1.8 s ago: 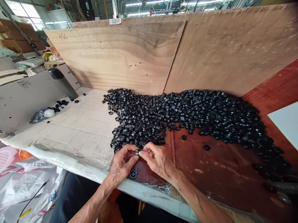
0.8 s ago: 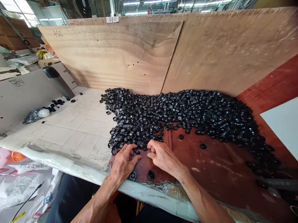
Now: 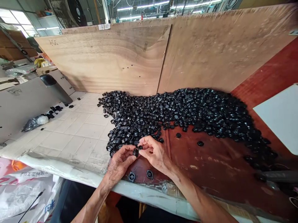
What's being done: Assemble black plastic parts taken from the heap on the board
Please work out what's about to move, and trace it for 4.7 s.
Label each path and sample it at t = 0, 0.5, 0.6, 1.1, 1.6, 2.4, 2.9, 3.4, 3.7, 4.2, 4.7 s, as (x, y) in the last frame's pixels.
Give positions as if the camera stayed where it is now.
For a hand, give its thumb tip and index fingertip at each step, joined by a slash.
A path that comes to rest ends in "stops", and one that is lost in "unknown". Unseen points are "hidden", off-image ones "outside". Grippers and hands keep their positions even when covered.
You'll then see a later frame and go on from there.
black plastic socket piece: (136, 152) (133, 151) (134, 152) (134, 152) (134, 153) (133, 154) (134, 152) (135, 153) (135, 163) (132, 168) (132, 168)
black plastic cap: hidden hidden hidden hidden hidden hidden hidden hidden hidden (143, 159) (138, 149)
left hand: (136, 156)/(136, 150) (135, 155)/(133, 149) (135, 156)/(133, 150) (135, 156)/(134, 151) (135, 157)/(135, 152) (135, 156)/(134, 151) (134, 156)/(134, 150) (135, 156)/(135, 151) (135, 162)/(137, 163) (131, 151)/(133, 145) (135, 154)/(132, 150)
right hand: (141, 151)/(139, 147) (138, 152)/(136, 151) (139, 152)/(134, 151) (137, 153)/(135, 151) (138, 153)/(139, 157) (138, 154)/(139, 156) (138, 153)/(139, 155) (139, 154)/(138, 154) (142, 177)/(147, 169) (144, 163)/(142, 161) (142, 151)/(136, 148)

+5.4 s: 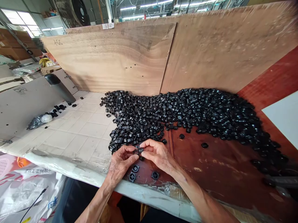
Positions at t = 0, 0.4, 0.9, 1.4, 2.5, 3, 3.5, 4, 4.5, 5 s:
black plastic socket piece: (136, 152) (135, 152) (137, 151) (134, 151) (137, 153) (147, 172) stops
left hand: (138, 156)/(135, 152) (138, 155)/(136, 149) (139, 157)/(136, 152) (138, 156)/(135, 151) (138, 156)/(137, 152) (135, 154)/(134, 165) (137, 154)/(136, 155) (136, 153)/(135, 148) (134, 151)/(133, 146) (138, 155)/(135, 152)
right hand: (142, 154)/(141, 149) (142, 153)/(140, 150) (140, 152)/(138, 150) (140, 153)/(137, 150) (141, 154)/(139, 155) (146, 159)/(142, 161) (144, 155)/(143, 154) (142, 153)/(141, 151) stops

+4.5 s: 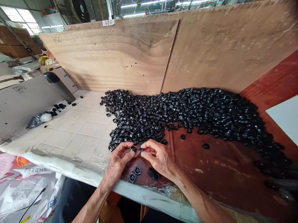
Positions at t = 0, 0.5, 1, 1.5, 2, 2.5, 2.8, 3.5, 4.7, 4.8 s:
black plastic socket piece: (133, 150) (137, 152) (138, 151) (136, 151) (138, 153) (138, 154) (139, 156) hidden (149, 169) (149, 169)
left hand: (135, 152)/(133, 147) (139, 156)/(135, 153) (139, 156)/(138, 150) (138, 155)/(137, 150) (139, 157)/(139, 152) (140, 158)/(139, 152) (140, 159)/(140, 155) (137, 152)/(139, 148) (140, 156)/(138, 150) (140, 157)/(137, 149)
right hand: (143, 153)/(142, 152) (142, 154)/(141, 151) (142, 154)/(140, 154) (139, 154)/(146, 163) (141, 153)/(142, 159) (142, 151)/(144, 156) (142, 157)/(142, 157) (145, 154)/(144, 154) (143, 154)/(140, 152) (143, 153)/(140, 151)

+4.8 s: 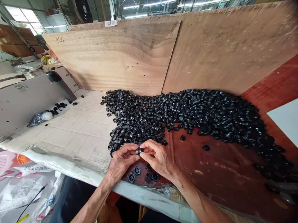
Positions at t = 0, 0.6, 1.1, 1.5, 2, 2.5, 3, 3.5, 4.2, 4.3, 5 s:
black plastic socket piece: (138, 151) (138, 151) (137, 151) (137, 151) (137, 151) (140, 157) (143, 173) stops
black plastic cap: hidden hidden hidden hidden hidden hidden hidden (149, 151) (147, 153) (145, 152) (142, 151)
left hand: (139, 157)/(137, 149) (139, 156)/(138, 150) (138, 155)/(137, 149) (138, 155)/(136, 149) (138, 155)/(137, 149) (139, 160)/(141, 156) (120, 160)/(116, 164) (135, 154)/(133, 149) (136, 153)/(137, 151) (136, 154)/(137, 151) (139, 157)/(138, 152)
right hand: (143, 153)/(140, 151) (142, 151)/(139, 148) (140, 151)/(145, 161) (141, 154)/(141, 155) (142, 151)/(143, 154) (143, 153)/(148, 159) (166, 157)/(169, 156) (155, 152)/(156, 150) (149, 156)/(144, 153) (147, 155)/(142, 152) (145, 155)/(139, 150)

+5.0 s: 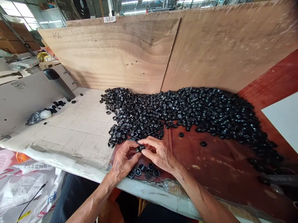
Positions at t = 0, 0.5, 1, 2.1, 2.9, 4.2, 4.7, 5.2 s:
black plastic socket piece: (138, 149) (138, 148) (139, 147) (138, 148) (138, 146) (138, 167) stops
left hand: (139, 154)/(138, 149) (139, 152)/(138, 147) (138, 151)/(138, 147) (139, 152)/(138, 148) (138, 151)/(136, 147) (140, 149)/(142, 145) (135, 147)/(139, 139) (136, 147)/(137, 151)
right hand: (145, 151)/(139, 147) (143, 150)/(147, 150) (143, 150)/(139, 144) (143, 149)/(139, 149) (141, 146)/(146, 155) (160, 160)/(160, 161) (148, 159)/(142, 158) (149, 153)/(146, 154)

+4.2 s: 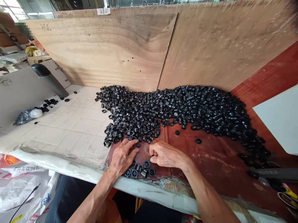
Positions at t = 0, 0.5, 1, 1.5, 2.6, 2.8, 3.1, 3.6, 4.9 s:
black plastic cap: hidden hidden hidden (143, 147) (140, 145) (141, 143) (138, 144) hidden hidden
left hand: (137, 148)/(138, 143) (132, 145)/(135, 138) (132, 146)/(133, 149) (134, 149)/(136, 146) (136, 150)/(133, 145) stops
right hand: (156, 158)/(157, 159) (144, 157)/(138, 157) (145, 152)/(142, 152) (146, 150)/(141, 150) (142, 149)/(136, 147) (141, 146)/(141, 144) (139, 147)/(142, 148) (139, 146)/(136, 140) (138, 146)/(139, 150)

